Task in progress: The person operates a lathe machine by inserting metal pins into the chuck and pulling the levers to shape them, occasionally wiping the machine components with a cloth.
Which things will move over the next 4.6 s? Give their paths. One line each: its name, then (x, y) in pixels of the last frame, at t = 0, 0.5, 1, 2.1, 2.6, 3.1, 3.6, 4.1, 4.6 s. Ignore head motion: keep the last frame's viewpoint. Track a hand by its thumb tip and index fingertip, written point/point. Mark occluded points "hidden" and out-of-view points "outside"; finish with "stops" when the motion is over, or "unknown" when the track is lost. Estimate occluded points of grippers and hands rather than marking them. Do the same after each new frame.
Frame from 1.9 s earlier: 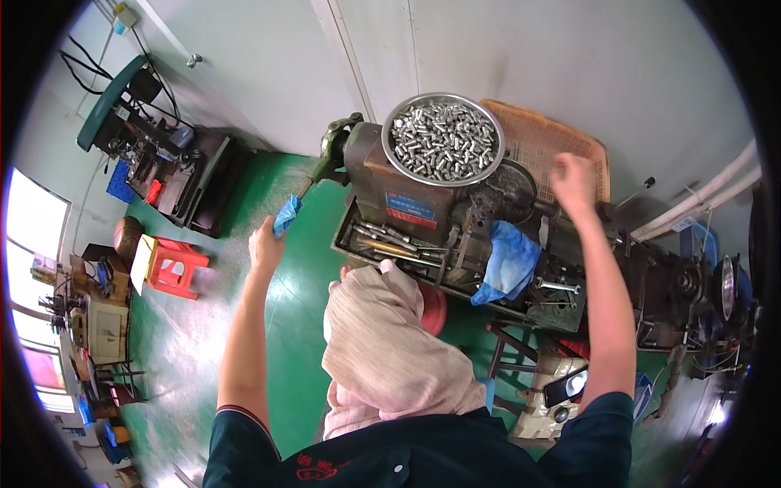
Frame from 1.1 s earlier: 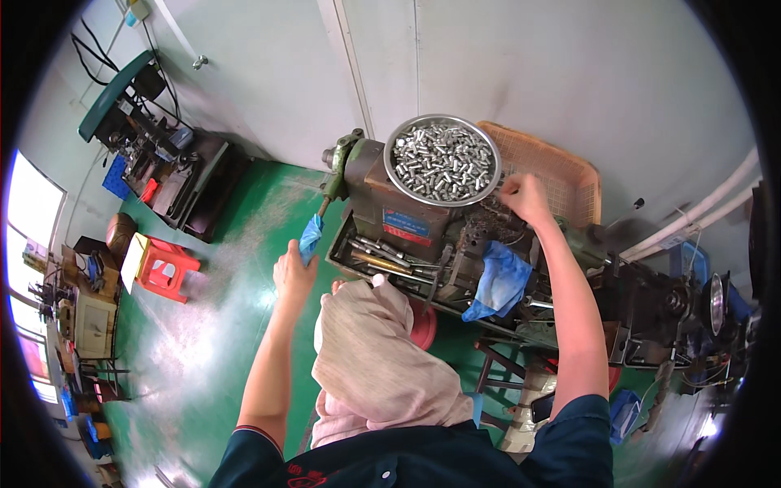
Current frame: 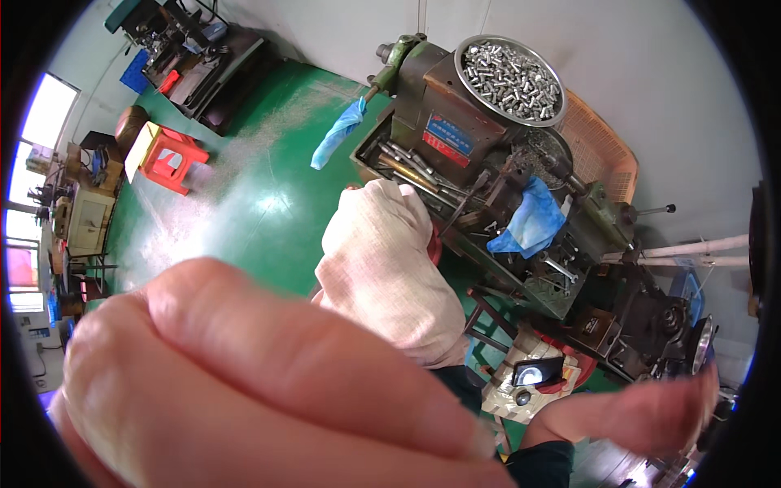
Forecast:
dark-framed eyeglasses: hidden hidden (595, 384) (533, 391) (548, 403) stops
small metal pin: hidden hidden hidden hidden hidden hidden hidden (539, 75) (578, 106)
left hand: (158, 449)/(176, 424) (210, 468)/(261, 467) (448, 322)/(479, 298) (504, 357)/(521, 337) (436, 300)/(456, 274) (320, 172)/(318, 152) (355, 147)/(336, 129) (349, 146)/(336, 134) (349, 145)/(337, 134)

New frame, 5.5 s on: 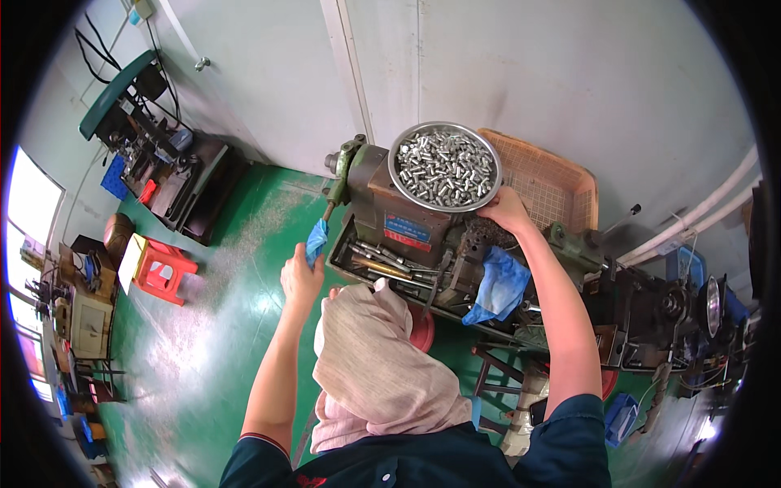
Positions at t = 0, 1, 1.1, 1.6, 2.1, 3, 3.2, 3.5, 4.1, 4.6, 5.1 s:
lever with blue-wrapped handle: (317, 239) (291, 225) (294, 227) (287, 226) (288, 230) stops
left hand: (320, 257)/(306, 251) (278, 245)/(275, 236) (281, 246)/(278, 237) (275, 243)/(272, 231) (287, 246)/(274, 232) (276, 265)/(253, 238) (266, 272)/(243, 246) (259, 280)/(237, 258) (245, 313)/(225, 296) (277, 344)/(253, 335) (263, 362)/(248, 352)
right hand: (480, 213)/(478, 205) (596, 200)/(604, 203) (622, 215)/(631, 215) (640, 241)/(617, 211) (588, 261)/(573, 257) (519, 306)/(525, 302) (527, 312)/(530, 304) (543, 313)/(543, 304) (522, 313)/(530, 304) (527, 286)/(532, 284) (580, 292)/(573, 287)

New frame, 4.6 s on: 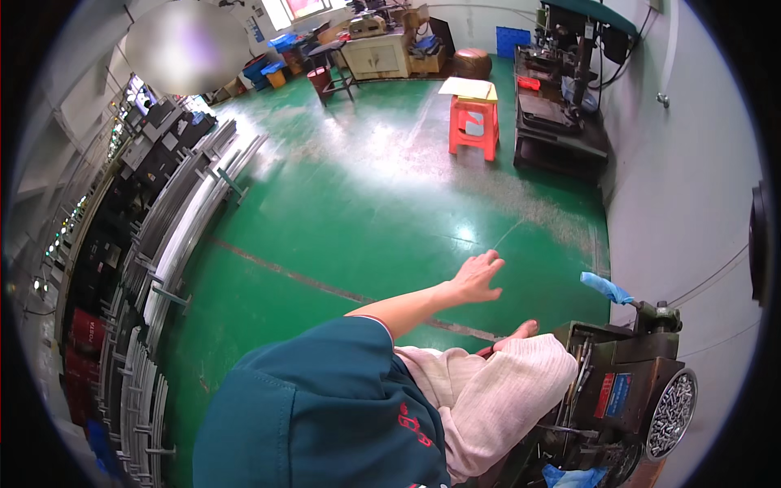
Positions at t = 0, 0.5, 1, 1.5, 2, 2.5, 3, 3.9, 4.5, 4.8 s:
brown rag: hidden hidden outside outside (610, 485) outside outside (633, 471) (628, 462) (625, 462)
left hand: (500, 292)/(502, 265) (470, 274)/(477, 257) (471, 276)/(477, 260) (471, 278)/(476, 264) (472, 277)/(478, 264) (487, 281)/(493, 268) (482, 280)/(487, 269) (478, 282)/(484, 273) stops

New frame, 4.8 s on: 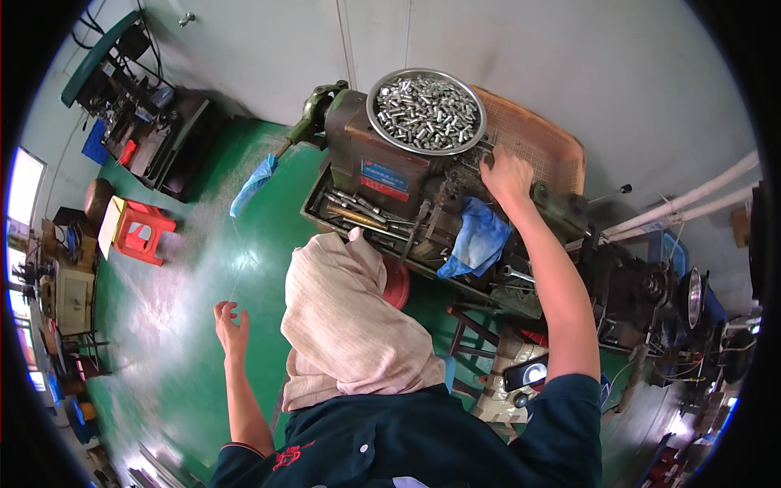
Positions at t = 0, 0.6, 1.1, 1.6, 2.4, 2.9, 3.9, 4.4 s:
brown rag: (487, 160) (504, 139) (488, 151) (486, 160) hidden hidden hidden (537, 125)
right hand: (488, 159)/(499, 161) (502, 137)/(512, 142) (488, 150)/(498, 147) (486, 164)/(491, 159) (484, 159)/(493, 155) (483, 166)/(491, 158) (487, 166)/(496, 157) (529, 128)/(542, 129)

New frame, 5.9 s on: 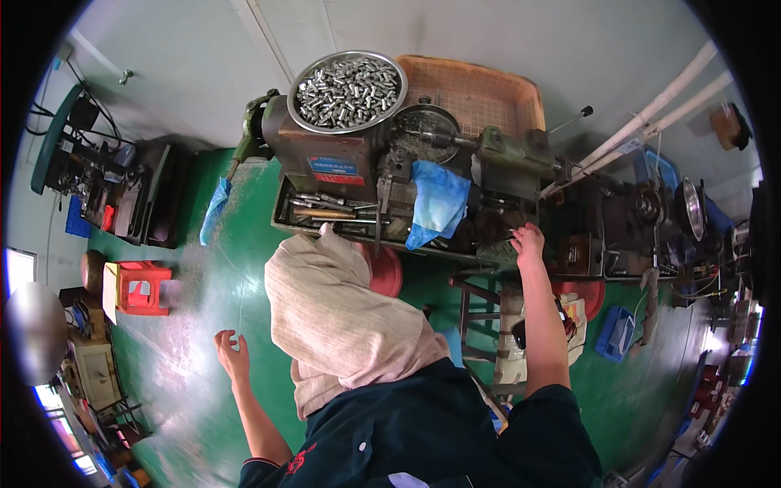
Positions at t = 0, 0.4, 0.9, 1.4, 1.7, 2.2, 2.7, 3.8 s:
metal lever with black knob: (569, 122) (569, 122) (569, 122) (569, 122) (569, 122) (569, 122) (569, 122) (575, 148)
brown rag: (503, 229) (501, 225) (501, 225) (501, 225) (501, 225) (532, 218) (506, 230) (501, 226)
left hand: (240, 338)/(233, 333) (237, 333)/(231, 327) (231, 311)/(224, 304) (236, 313)/(230, 306) (241, 342)/(236, 338) (245, 341)/(239, 337) (240, 338)/(235, 334) (226, 219)/(216, 223)
right hand: (521, 227)/(524, 223) (560, 225)/(541, 211) (580, 211)/(551, 198) (459, 237)/(470, 224) (454, 227)/(460, 220) (533, 226)/(543, 224) (530, 230)/(532, 219) (587, 149)/(597, 150)

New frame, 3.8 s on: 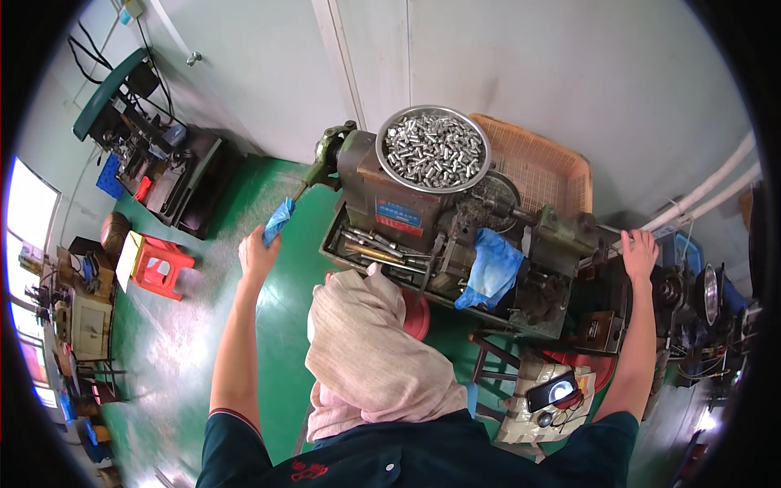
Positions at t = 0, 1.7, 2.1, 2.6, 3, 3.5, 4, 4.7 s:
lever with blue-wrapped handle: (279, 220) (281, 218) (282, 218) (282, 218) (283, 217) (283, 219) (307, 227) (307, 228)
metal lever with black knob: (615, 232) (609, 249) (610, 249) (608, 249) (618, 225) (618, 212) stops
right hand: (626, 235)/(635, 236) (622, 266)/(631, 281) (621, 266)/(630, 282) (620, 267)/(629, 283) (633, 225)/(644, 220) (476, 192)/(478, 185) (472, 193)/(473, 189) (461, 125)/(468, 126)

